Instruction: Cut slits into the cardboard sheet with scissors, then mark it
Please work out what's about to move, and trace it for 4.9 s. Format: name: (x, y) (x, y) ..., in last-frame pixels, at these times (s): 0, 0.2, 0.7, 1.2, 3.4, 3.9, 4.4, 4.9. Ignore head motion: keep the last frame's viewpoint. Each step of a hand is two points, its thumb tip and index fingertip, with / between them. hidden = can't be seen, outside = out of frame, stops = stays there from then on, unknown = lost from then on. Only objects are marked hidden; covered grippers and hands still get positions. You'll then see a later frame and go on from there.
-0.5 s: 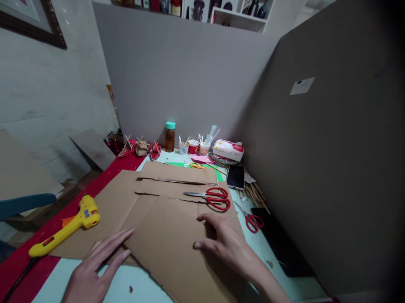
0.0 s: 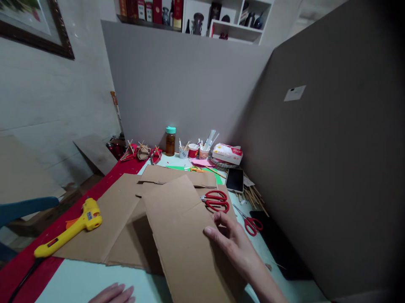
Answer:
small rectangular cardboard sheet: (187, 240) (183, 242) (166, 252) (168, 235) (159, 177) (154, 176) (148, 176) (141, 177)
large red-handled scissors: (211, 200) (211, 200) (211, 200) (211, 200) (214, 198) (206, 198) (211, 195) (202, 208)
right hand: (203, 226)/(211, 229) (201, 228)/(208, 231) (188, 279)/(183, 261) (217, 223)/(207, 218) (216, 212)/(212, 204) (207, 205)/(208, 200) (214, 200)/(211, 191) (194, 224)/(192, 206)

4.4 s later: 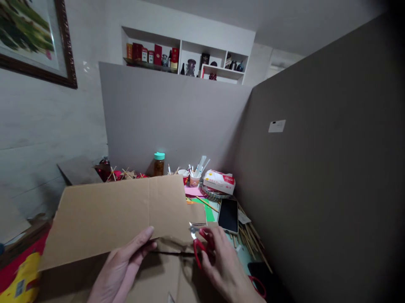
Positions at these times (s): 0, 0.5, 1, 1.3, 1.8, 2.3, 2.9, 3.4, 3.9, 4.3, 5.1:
small rectangular cardboard sheet: (119, 218) (111, 218) (127, 223) (137, 228) (136, 231) (136, 231) (135, 232) (135, 232) (136, 234) (137, 239) (137, 238)
large red-handled scissors: (197, 242) (182, 269) (179, 276) (185, 275) (185, 276) (185, 278) (186, 282) (187, 282) (189, 285) (191, 285) (189, 282)
right hand: (202, 249)/(198, 236) (168, 300)/(172, 261) (160, 298)/(168, 278) (168, 284)/(171, 277) (170, 283)/(172, 279) (170, 281)/(171, 275) (171, 277)/(169, 273) (172, 277)/(172, 288) (167, 280)/(170, 289) (171, 273)/(174, 296) (168, 273)/(171, 290)

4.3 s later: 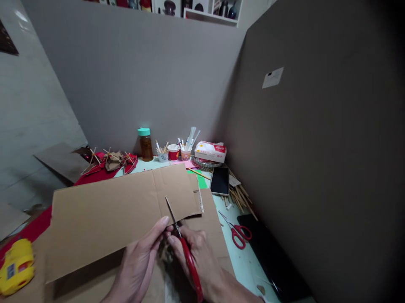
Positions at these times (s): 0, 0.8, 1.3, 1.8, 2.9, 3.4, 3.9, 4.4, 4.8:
small rectangular cardboard sheet: (121, 213) (122, 213) (123, 208) (140, 207) (98, 249) (95, 251) (88, 260) (73, 273) (64, 277)
large red-handled scissors: (184, 242) (182, 241) (176, 239) (179, 240) (174, 254) (174, 258) (173, 264) (170, 267) (166, 276)
left hand: (174, 223)/(167, 220) (173, 221)/(167, 222) (160, 220)/(161, 215) (172, 242)/(157, 262) (122, 220)/(129, 191) (106, 229)/(129, 189) (94, 238)/(124, 191) (116, 231)/(130, 212) (104, 234)/(126, 199)
right hand: (163, 237)/(169, 252) (160, 237)/(166, 249) (161, 228)/(165, 243) (161, 234)/(174, 249) (151, 277)/(172, 251) (153, 280)/(177, 260) (149, 287)/(175, 258) (141, 298)/(175, 263) outside/(174, 268)

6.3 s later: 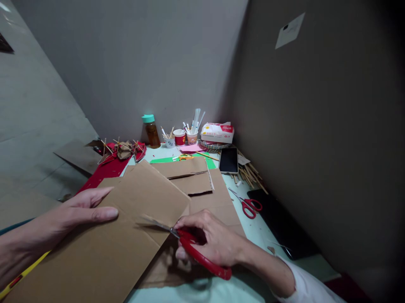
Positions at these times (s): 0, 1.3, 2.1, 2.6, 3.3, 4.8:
small rectangular cardboard sheet: (104, 242) (118, 237) (125, 220) (163, 214) (152, 150) (167, 164)
large red-handled scissors: (183, 238) (187, 233) (209, 216) (250, 205) (230, 176) (182, 214)
left hand: (121, 212)/(135, 200) (134, 209)/(145, 197) (112, 190)/(117, 172) (106, 208)/(118, 197) (132, 181)/(125, 169) (156, 187)/(150, 184)
right hand: (167, 269)/(171, 248) (177, 243)/(177, 240) (197, 244)/(198, 225) (225, 216)/(223, 194) (213, 171)/(211, 180) (160, 226)/(175, 217)

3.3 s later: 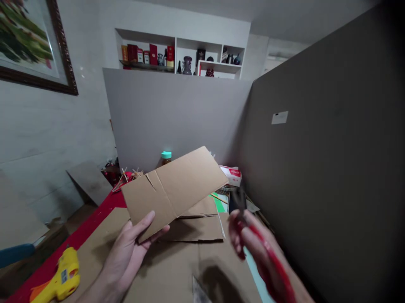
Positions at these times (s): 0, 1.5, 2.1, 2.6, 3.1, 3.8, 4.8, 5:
small rectangular cardboard sheet: (174, 189) (184, 203) (184, 203) (185, 204) (176, 204) (182, 208) (183, 212) (181, 213)
large red-handled scissors: (247, 226) (196, 263) (196, 261) (195, 265) (189, 259) (193, 255) (193, 261) (193, 261)
left hand: (154, 217)/(149, 203) (175, 226)/(164, 221) (176, 229)/(165, 219) (175, 229)/(164, 217) (167, 227)/(159, 219) (178, 232)/(167, 223) (174, 225)/(162, 215) (177, 225)/(161, 214)
right hand: (233, 219)/(227, 227) (175, 274)/(186, 266) (177, 265)/(188, 268) (177, 270)/(187, 271) (180, 258)/(189, 269) (177, 255)/(186, 269) (171, 270)/(183, 267) (171, 272)/(183, 267)

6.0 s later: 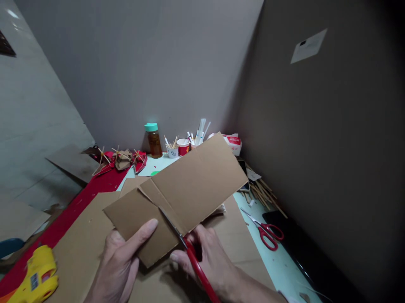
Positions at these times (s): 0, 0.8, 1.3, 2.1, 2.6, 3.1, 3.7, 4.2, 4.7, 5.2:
small rectangular cardboard sheet: (177, 195) (183, 201) (183, 199) (182, 201) (183, 200) (160, 216) (116, 249) (118, 270) (127, 274) (144, 277)
large red-handled scissors: (188, 247) (189, 247) (187, 244) (180, 252) (181, 252) (205, 214) (212, 209) (214, 271) (207, 276) (201, 265)
left hand: (161, 218)/(147, 201) (163, 218)/(151, 200) (164, 219)/(151, 202) (146, 213)/(143, 206) (149, 211)/(145, 201) unknown
right hand: (170, 253)/(186, 246) (157, 260)/(178, 256) (170, 268)/(178, 250) (175, 277)/(193, 261) (187, 255)/(182, 247) (209, 225)/(203, 230) (220, 213)/(202, 199) (220, 289)/(198, 269) (211, 299)/(196, 286) (199, 292)/(193, 251)

